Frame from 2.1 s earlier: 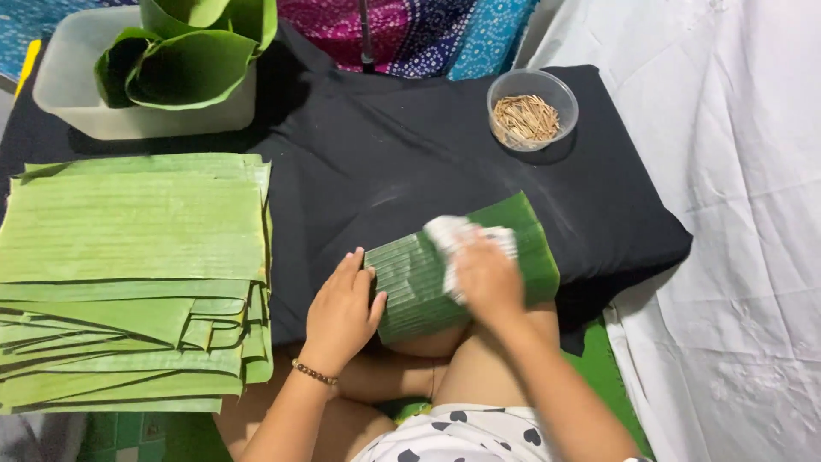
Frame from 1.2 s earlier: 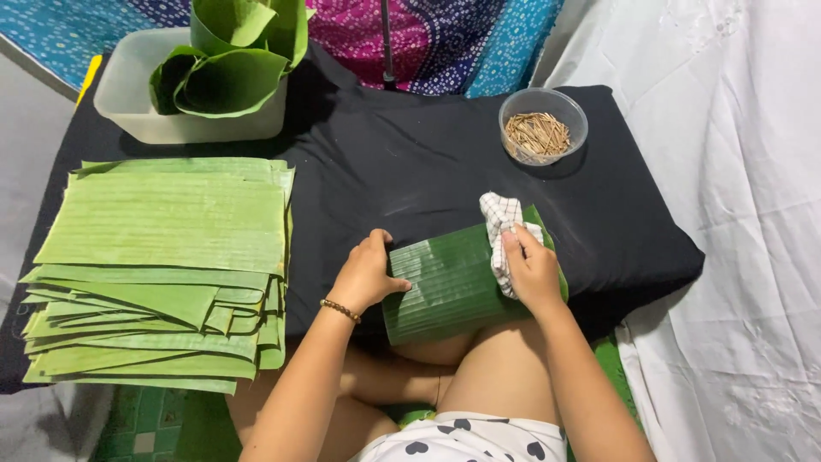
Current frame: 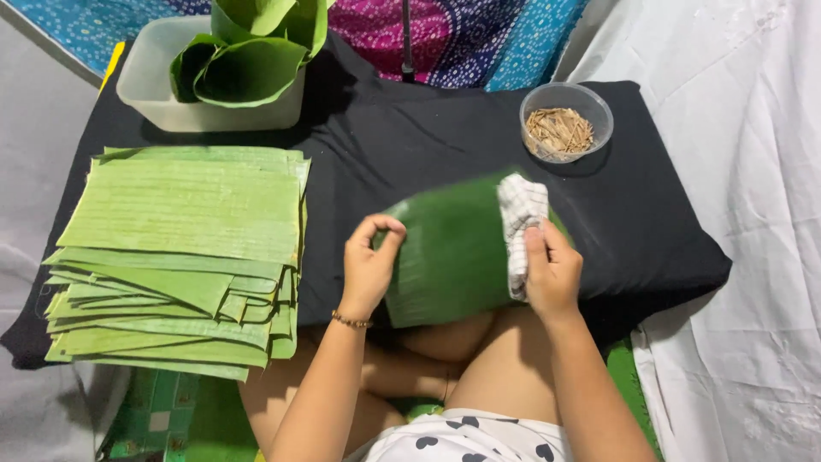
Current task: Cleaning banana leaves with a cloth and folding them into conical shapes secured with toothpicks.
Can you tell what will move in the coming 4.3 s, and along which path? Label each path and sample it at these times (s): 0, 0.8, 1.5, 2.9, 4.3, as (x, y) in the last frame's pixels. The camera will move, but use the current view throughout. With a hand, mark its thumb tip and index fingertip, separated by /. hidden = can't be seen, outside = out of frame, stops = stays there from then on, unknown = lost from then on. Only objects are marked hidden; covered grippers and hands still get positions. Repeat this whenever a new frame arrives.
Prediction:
dark green banana leaf: (462, 250) (435, 213) (442, 209) (446, 210) (450, 250)
white checkered cloth: (522, 228) (511, 187) (427, 226) (498, 199) (609, 202)
left hand: (402, 229)/(404, 232) (427, 287)/(383, 229) (416, 290)/(412, 281) (440, 308)/(419, 286) (349, 252)/(334, 244)
right hand: (530, 234)/(527, 219) (499, 198)/(502, 174) (427, 240)/(424, 237) (488, 220)/(492, 192) (536, 204)/(533, 184)

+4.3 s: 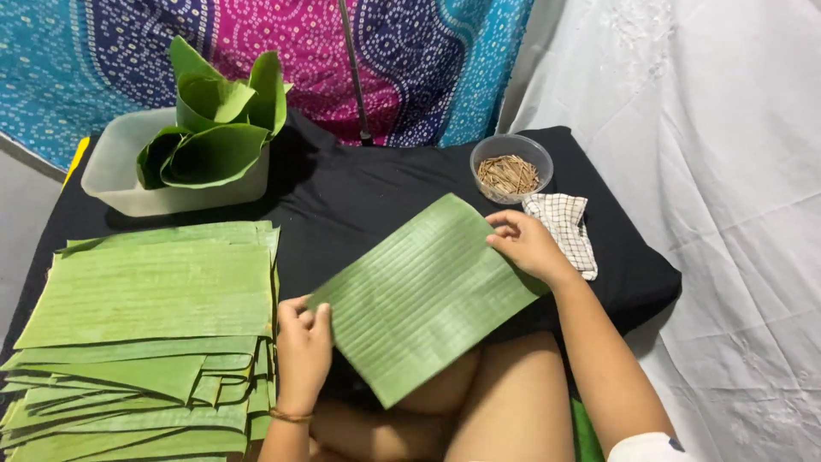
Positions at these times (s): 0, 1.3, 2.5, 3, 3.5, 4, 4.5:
dark green banana leaf: (421, 295) (426, 313) (426, 312) (425, 313) (429, 304) (440, 295) (458, 294)
left hand: (323, 311)/(309, 305) (396, 277)/(404, 264) (377, 301)/(355, 284) (340, 302)/(329, 286) (330, 278)/(330, 271) (419, 326)/(426, 263) (394, 307)/(411, 268)
right hand: (492, 242)/(487, 225) (466, 254)/(464, 259) (460, 294)/(454, 281) (453, 308)/(460, 314) (449, 315)/(455, 325) (458, 316)/(473, 327) (484, 329)/(475, 322)

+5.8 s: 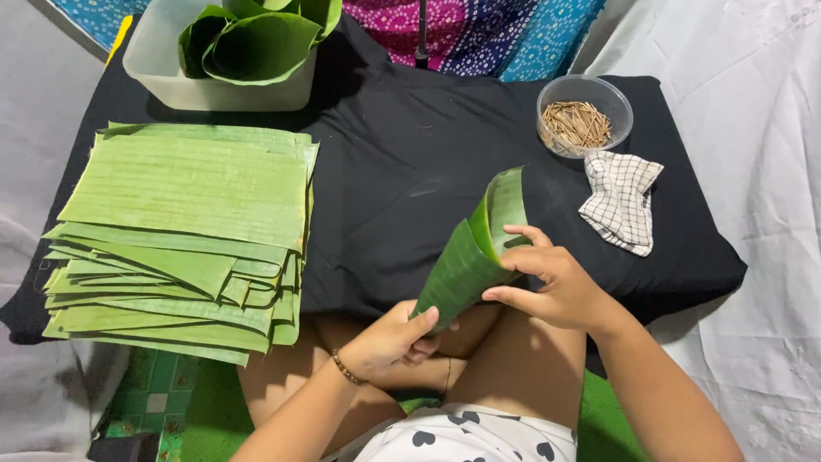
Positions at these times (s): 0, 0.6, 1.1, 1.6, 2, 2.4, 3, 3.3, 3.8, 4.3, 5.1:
dark green banana leaf: (467, 261) (472, 258) (488, 267) (459, 251) (451, 252) (432, 240) (455, 266) (458, 262) (463, 289) (480, 298) (495, 290)
left hand: (433, 310)/(448, 327) (421, 315)/(398, 271) (434, 323)/(418, 279) (403, 285)/(445, 336) (419, 302)/(437, 338) (411, 290)/(436, 317) (407, 317)/(416, 287) (405, 316)/(407, 285) (429, 348)/(415, 313) (426, 347)/(443, 359) (434, 337)/(407, 292)
right hand: (492, 298)/(496, 283) (481, 293)/(478, 276) (495, 288)/(494, 295) (478, 315)/(526, 236) (442, 316)/(444, 279) (439, 323)/(471, 246) (483, 326)/(503, 276) (492, 306)/(486, 297) (472, 326)/(473, 291) (481, 324)/(473, 288) (489, 336)/(497, 306)

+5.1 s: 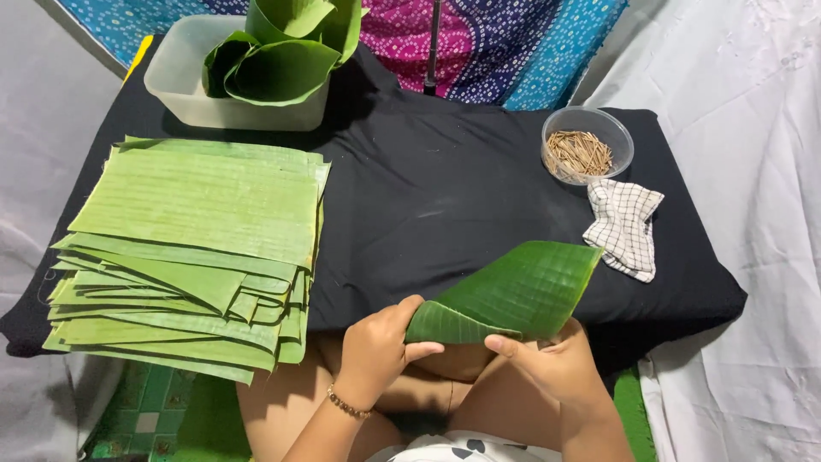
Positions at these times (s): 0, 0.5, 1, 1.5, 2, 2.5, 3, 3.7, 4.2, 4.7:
dark green banana leaf: (504, 302) (478, 287) (480, 273) (492, 273) (492, 278) (501, 299) (471, 275) (496, 104) (508, 110) (509, 111)
left hand: (444, 346)/(419, 302) (412, 318)/(457, 357) (427, 315)/(471, 359) (443, 347)/(476, 370) (449, 347)/(473, 373) (449, 360)/(435, 320) (431, 359)/(441, 333) (495, 144)/(526, 143) (501, 142)/(530, 149) (500, 140)/(530, 149)
right hand: (498, 347)/(506, 318) (506, 336)/(507, 313) (457, 363)/(536, 273) (466, 367)/(543, 271) (470, 381)/(553, 287) (516, 347)/(523, 321) (569, 322)/(569, 320) (603, 216)/(604, 209) (562, 154)/(560, 164) (556, 149)/(551, 156)

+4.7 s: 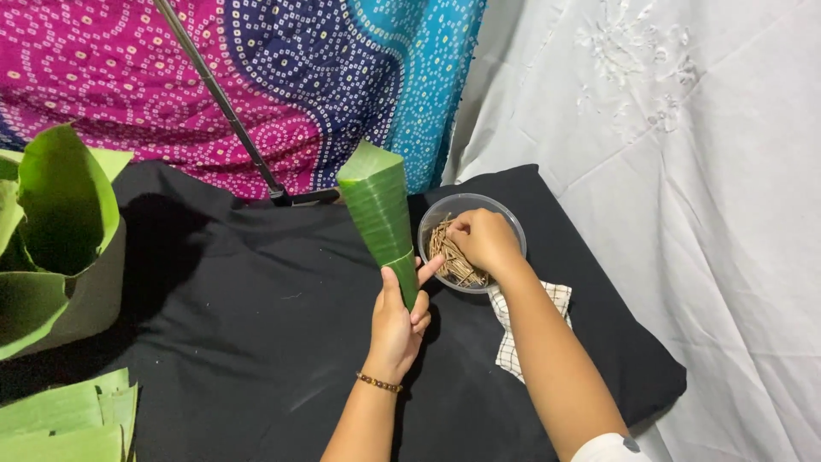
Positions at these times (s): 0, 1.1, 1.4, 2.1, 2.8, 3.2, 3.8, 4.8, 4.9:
dark green banana leaf: (381, 218) (309, 439) outside outside outside outside outside outside outside
left hand: (377, 264)/(420, 255) outside outside outside outside outside outside outside outside
right hand: (455, 234)/(453, 239) outside outside outside outside outside outside outside outside

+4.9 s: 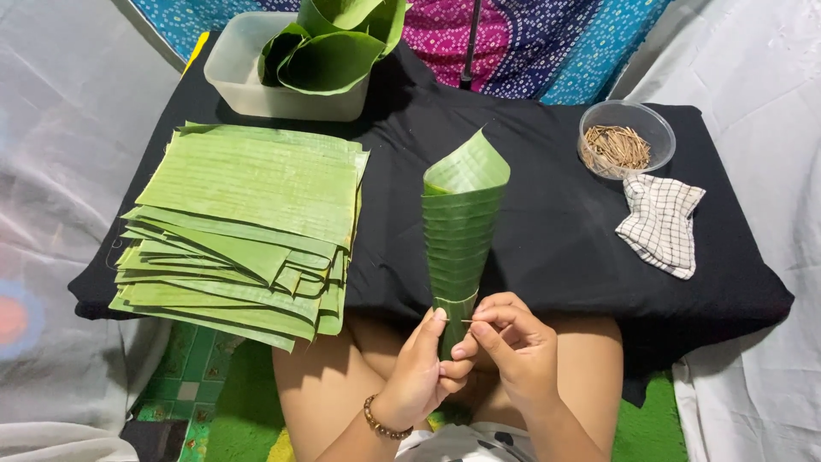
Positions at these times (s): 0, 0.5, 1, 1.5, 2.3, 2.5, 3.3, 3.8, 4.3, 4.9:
dark green banana leaf: (459, 236) (456, 231) (462, 216) (485, 304) (486, 323) (479, 319) (483, 356) (487, 350) (477, 335) (481, 341)
left hand: (442, 313)/(462, 318) (438, 325)/(460, 304) (455, 331)/(461, 304) (456, 359)/(455, 296) (452, 358)/(449, 305) (443, 348)/(440, 299) (463, 395)/(461, 319) (452, 371)/(460, 316) (444, 367)/(450, 308) (441, 376)/(460, 310)
right hand: (478, 332)/(477, 324) (475, 331)/(472, 324) (481, 334)/(481, 281) (444, 354)/(460, 294) (468, 392)/(483, 348) (498, 341)/(521, 289) (559, 313)/(568, 290) (572, 305)/(572, 289) (561, 283)/(561, 274) (568, 276)/(567, 267)

